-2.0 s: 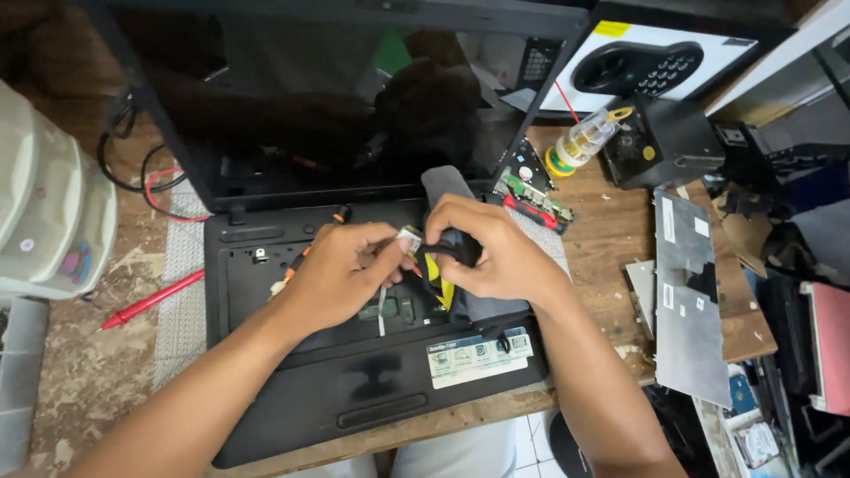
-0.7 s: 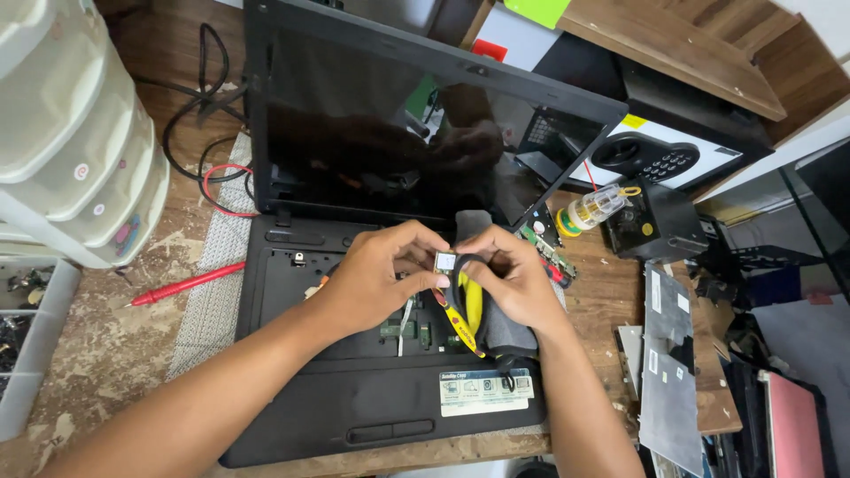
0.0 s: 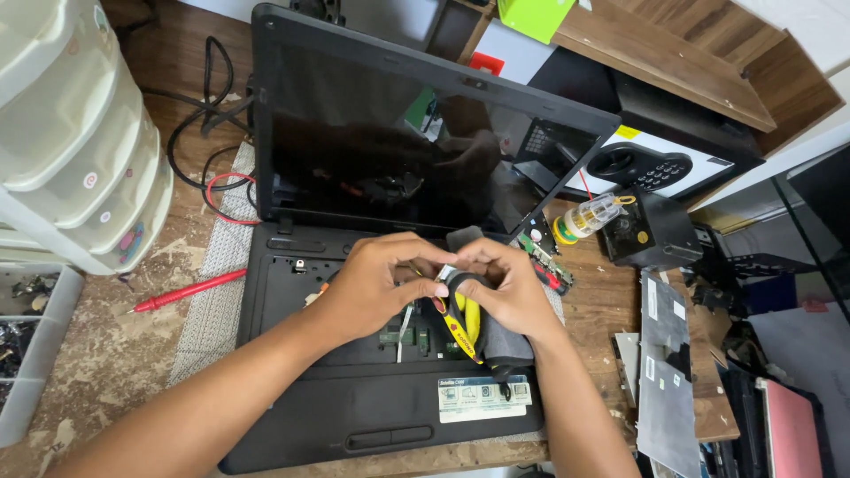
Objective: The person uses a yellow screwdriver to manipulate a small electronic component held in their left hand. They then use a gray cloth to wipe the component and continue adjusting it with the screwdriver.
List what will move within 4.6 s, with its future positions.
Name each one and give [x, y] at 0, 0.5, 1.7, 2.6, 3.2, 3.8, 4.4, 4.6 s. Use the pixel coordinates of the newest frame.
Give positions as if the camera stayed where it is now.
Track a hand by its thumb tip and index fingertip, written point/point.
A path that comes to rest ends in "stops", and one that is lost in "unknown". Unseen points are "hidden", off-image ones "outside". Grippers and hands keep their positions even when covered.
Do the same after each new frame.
left hand: [446, 289]/[452, 260] [441, 285]/[455, 255] [438, 283]/[449, 256] [437, 275]/[454, 253] [437, 286]/[458, 264] [439, 277]/[447, 256] [436, 271]/[446, 251] [431, 275]/[448, 253]
right hand: [451, 283]/[452, 264] [448, 275]/[452, 278] [452, 276]/[449, 282] [462, 271]/[450, 275] [445, 281]/[461, 287] [458, 275]/[445, 276] stops

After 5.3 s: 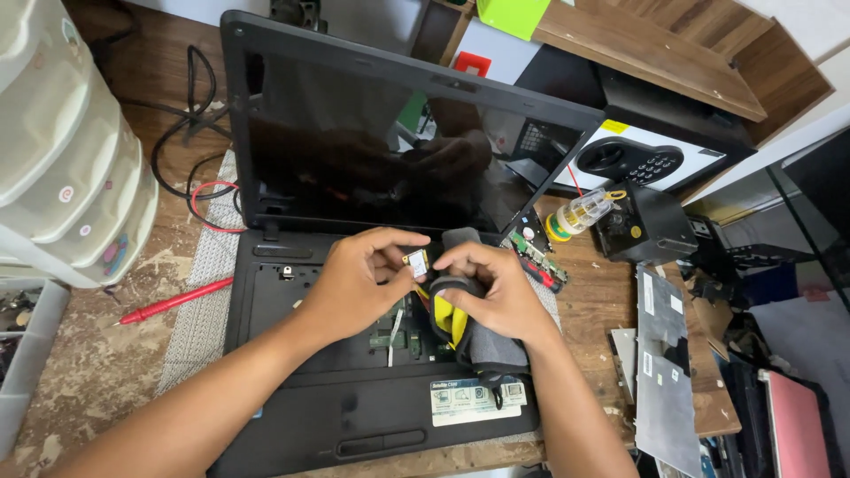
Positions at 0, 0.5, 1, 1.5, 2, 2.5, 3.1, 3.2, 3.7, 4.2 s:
small white-labeled circuit card: [417, 263] [412, 259] [414, 257] [416, 258] [431, 270] [433, 284] [426, 279] [428, 277] [430, 274] [439, 281]
left hand: [411, 277]/[428, 241] [405, 267]/[418, 245] [406, 268]/[421, 245] [409, 264]/[429, 239] [420, 288]/[444, 249] [444, 307]/[450, 255] [418, 297]/[431, 260] [416, 293]/[430, 261] [428, 291]/[439, 260] [423, 295]/[446, 270]
right hand: [445, 292]/[437, 271] [456, 286]/[434, 281] [474, 283]/[434, 285] [475, 272]/[465, 245] [445, 283]/[441, 261] [451, 280]/[445, 266] [419, 301]/[428, 277] [422, 291]/[424, 276] [451, 269]/[434, 264] [430, 300]/[437, 281]

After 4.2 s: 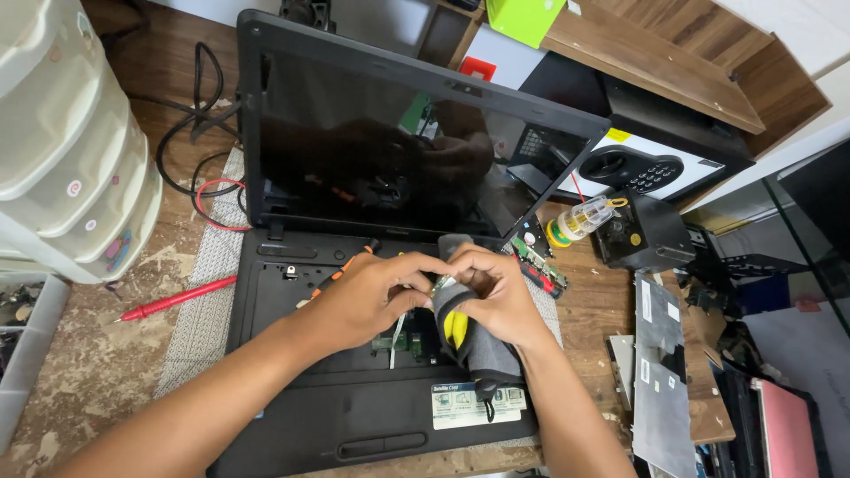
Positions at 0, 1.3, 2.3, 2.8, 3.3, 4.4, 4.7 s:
left hand: [427, 297]/[450, 273] [438, 304]/[449, 278] [442, 305]/[454, 270] [443, 310]/[449, 275] [441, 309]/[449, 274] [440, 306]/[449, 264] [436, 301]/[445, 260]
right hand: [432, 302]/[439, 283] [434, 319]/[435, 293] [455, 277]/[444, 278] [436, 318]/[440, 291] [444, 285]/[436, 284] [454, 274]/[433, 283] [454, 272]/[434, 265]

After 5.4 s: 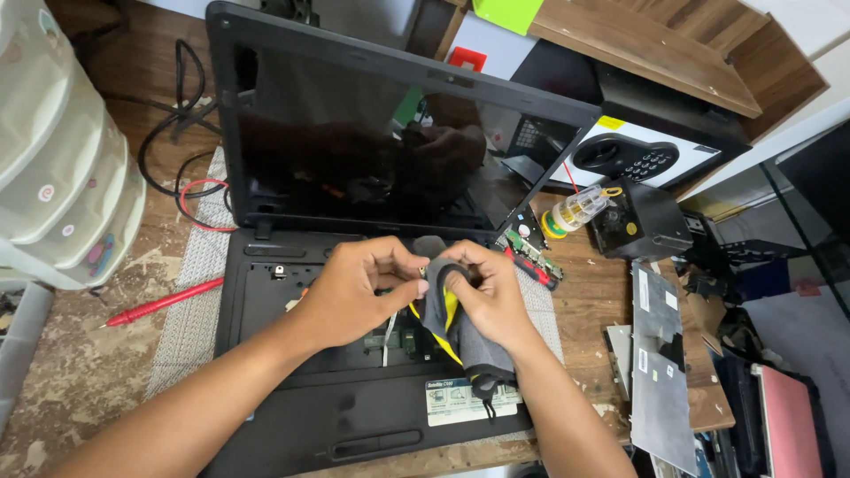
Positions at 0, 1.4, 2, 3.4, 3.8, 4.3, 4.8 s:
gray and yellow cloth: [465, 319] [466, 323] [463, 324] [462, 321] [460, 320] [461, 318] [516, 302]
left hand: [420, 286]/[426, 268] [417, 259]/[421, 247] [420, 265]/[420, 245] [413, 274]/[421, 285] [419, 271]/[428, 257] [418, 268]/[426, 257] [416, 262]/[416, 242]
right hand: [445, 274]/[434, 266] [435, 288]/[424, 237] [436, 287]/[427, 250] [446, 276]/[435, 245] [441, 274]/[433, 244] [442, 279]/[436, 256] [522, 249]/[509, 237]

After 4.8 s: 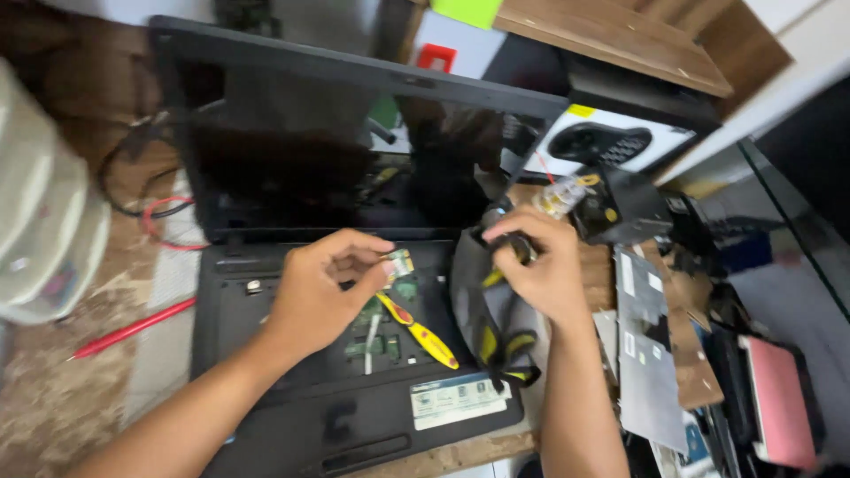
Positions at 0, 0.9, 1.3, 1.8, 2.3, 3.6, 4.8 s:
small white-labeled circuit card: [398, 263] [407, 275] [392, 272] [386, 261] [382, 249] [398, 262] [392, 260]
gray and yellow cloth: [495, 300] [520, 281] stops
yellow-handled tool with red accents: [418, 332] [418, 332] [417, 304] [447, 264] [447, 263] [455, 252] [434, 266]
left hand: [391, 268]/[390, 248] [402, 274]/[410, 266] [391, 271]/[392, 252] [384, 265]/[382, 240] [385, 261]/[380, 242] [397, 277]/[394, 254] [396, 277]/[390, 259]
right hand: [499, 246]/[484, 236] [428, 309]/[435, 297] [411, 317]/[421, 307] [445, 252]/[428, 262] [438, 252]/[429, 265] [452, 241]/[443, 262] [425, 256]/[444, 288]

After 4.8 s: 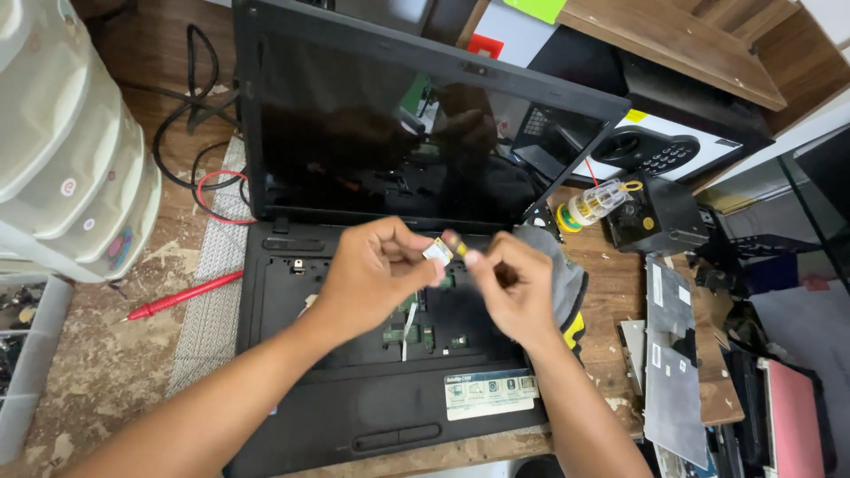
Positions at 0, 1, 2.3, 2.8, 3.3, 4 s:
left hand: [439, 269]/[434, 251] [439, 263]/[429, 241] [438, 264]/[438, 244] [444, 270]/[439, 248] [440, 254]/[444, 238] [436, 250]/[444, 238]
right hand: [469, 250]/[485, 284] [471, 258]/[490, 290] [468, 256]/[471, 283] [462, 257]/[467, 284] [475, 252]/[462, 258] [462, 255]/[453, 253]

